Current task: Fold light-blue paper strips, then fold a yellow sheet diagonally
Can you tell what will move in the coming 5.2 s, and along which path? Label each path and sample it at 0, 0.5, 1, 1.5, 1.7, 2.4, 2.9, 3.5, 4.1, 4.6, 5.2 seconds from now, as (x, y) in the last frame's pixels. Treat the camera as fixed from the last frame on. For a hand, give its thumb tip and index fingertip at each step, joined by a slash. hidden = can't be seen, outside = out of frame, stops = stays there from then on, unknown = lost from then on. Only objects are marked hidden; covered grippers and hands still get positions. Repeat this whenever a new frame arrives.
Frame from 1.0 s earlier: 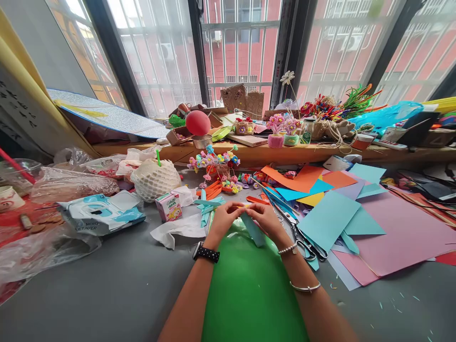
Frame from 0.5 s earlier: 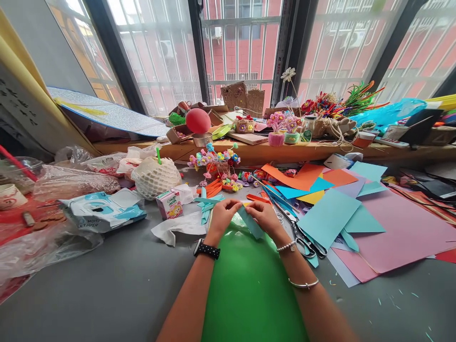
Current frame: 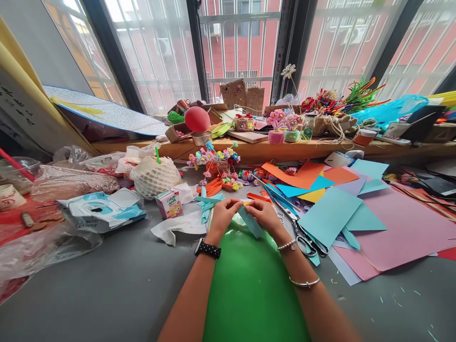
light-blue paper strip: (250, 221) (239, 208) (229, 197) (237, 199) (242, 200) (245, 210) (244, 209) (245, 218) (244, 216) (246, 222) (245, 221)
left hand: (243, 202)/(243, 204) (228, 194)/(227, 196) (214, 191)/(213, 194) (231, 197)/(227, 189) (242, 205)/(240, 190) (253, 208)/(251, 206) (245, 201)/(246, 200) (244, 202)/(243, 208) unknown
right hand: (245, 208)/(245, 211) (247, 209)/(246, 212) (257, 197)/(255, 201) (251, 202)/(250, 207) (251, 202)/(252, 208) (252, 200)/(247, 197) (253, 198)/(251, 196) (250, 203)/(244, 194) (251, 208)/(239, 195) (250, 201)/(246, 204) (250, 201)/(248, 205)

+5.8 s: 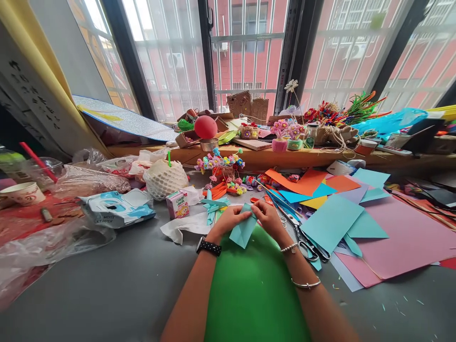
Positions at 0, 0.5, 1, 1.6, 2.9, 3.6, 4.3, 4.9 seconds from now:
light-blue paper strip: (244, 227) (245, 228) (241, 231) (245, 218) (241, 194) stops
left hand: (253, 214)/(252, 218) (254, 214)/(251, 219) (251, 216)/(251, 219) (249, 212)/(245, 209) (243, 204)/(240, 209) (249, 208)/(242, 200) (253, 213)/(246, 202) (254, 213)/(244, 204)
right hand: (253, 207)/(254, 214) (250, 207)/(253, 216) (251, 208)/(253, 216) (255, 204)/(258, 210) (253, 210)/(245, 209) (250, 207)/(250, 211) (251, 206)/(254, 201) (251, 205)/(250, 209)

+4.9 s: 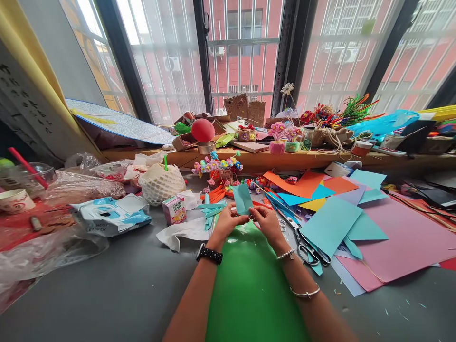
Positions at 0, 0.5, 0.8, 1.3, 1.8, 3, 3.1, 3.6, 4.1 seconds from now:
light-blue paper strip: (242, 199) (245, 201) (246, 201) (246, 202) (244, 201) (240, 203) (241, 205) (246, 219) (246, 225)
left hand: (253, 217)/(243, 208) (253, 218)/(243, 208) (253, 219)/(243, 208) (253, 220)/(243, 209) (251, 216)/(241, 207) (249, 215)/(239, 207) (250, 217)/(241, 208) (250, 212)/(246, 214) (246, 210)/(237, 218)
right hand: (250, 209)/(248, 213) (248, 211)/(248, 217) (249, 210)/(249, 218) (249, 210)/(248, 217) (250, 210)/(250, 217) (250, 210)/(251, 219) (252, 208)/(253, 216) (251, 210)/(250, 205) (250, 212)/(244, 205)

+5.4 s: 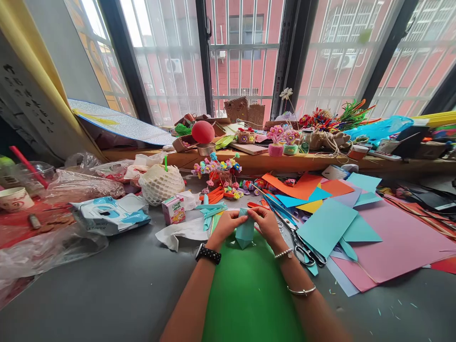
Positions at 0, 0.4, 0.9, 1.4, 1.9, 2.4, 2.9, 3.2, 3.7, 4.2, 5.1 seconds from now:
light-blue paper strip: (245, 229) (243, 231) (245, 232) (244, 233) (243, 235) (244, 200) (243, 202) (247, 203) (247, 203) (244, 201) (238, 202)
left hand: (250, 219)/(249, 222) (250, 219)/(248, 223) (251, 218)/(248, 223) (250, 221)/(250, 224) (251, 222)/(249, 227) (248, 213)/(246, 214) (242, 210)/(240, 215) (245, 212)/(241, 212) (249, 218)/(243, 208) (249, 217)/(242, 207) (244, 212)/(235, 206)
right hand: (248, 212)/(247, 214) (250, 211)/(251, 218) (248, 211)/(255, 225) (248, 212)/(252, 219) (247, 215)/(253, 220) (248, 211)/(252, 215) (249, 216)/(244, 213) (248, 215)/(247, 217) (250, 213)/(250, 214) (249, 211)/(251, 209) (245, 216)/(245, 221)

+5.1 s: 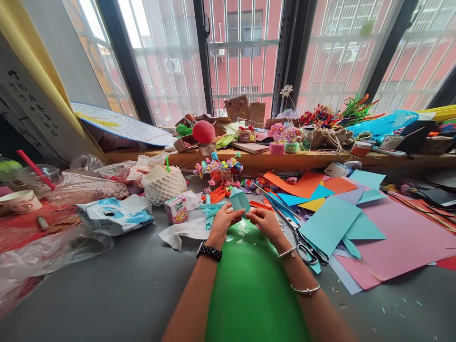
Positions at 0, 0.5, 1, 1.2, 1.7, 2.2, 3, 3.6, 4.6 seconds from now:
light-blue paper strip: (239, 200) (239, 200) (242, 201) (242, 201) (241, 200) (244, 205) (248, 208) (248, 211) (249, 215)
right hand: (246, 214)/(247, 219) (244, 216)/(245, 220) (245, 217)/(250, 220) (247, 215)/(250, 220) (249, 212)/(251, 216) (260, 202)/(256, 209) (259, 207)/(257, 204) (257, 210)/(253, 206) (257, 212)/(251, 210)

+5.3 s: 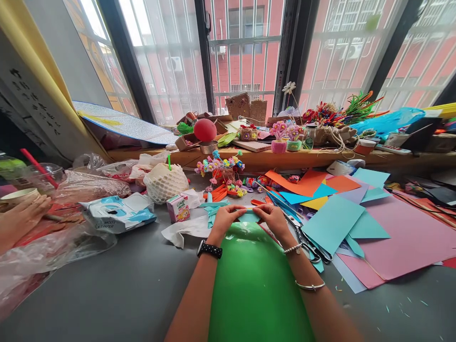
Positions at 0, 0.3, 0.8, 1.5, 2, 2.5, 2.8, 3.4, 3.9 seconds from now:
light-blue paper strip: (249, 216) (249, 216) (249, 216) (248, 219) (249, 217) (252, 216) (251, 214) (245, 201) (247, 209)
right hand: (253, 209)/(251, 211) (253, 209)/(252, 212) (253, 208)/(252, 212) (252, 210)/(254, 214) (254, 209)/(257, 214) (258, 205)/(258, 213) (259, 204)/(258, 204) (251, 212)/(253, 216) (254, 212)/(255, 213)

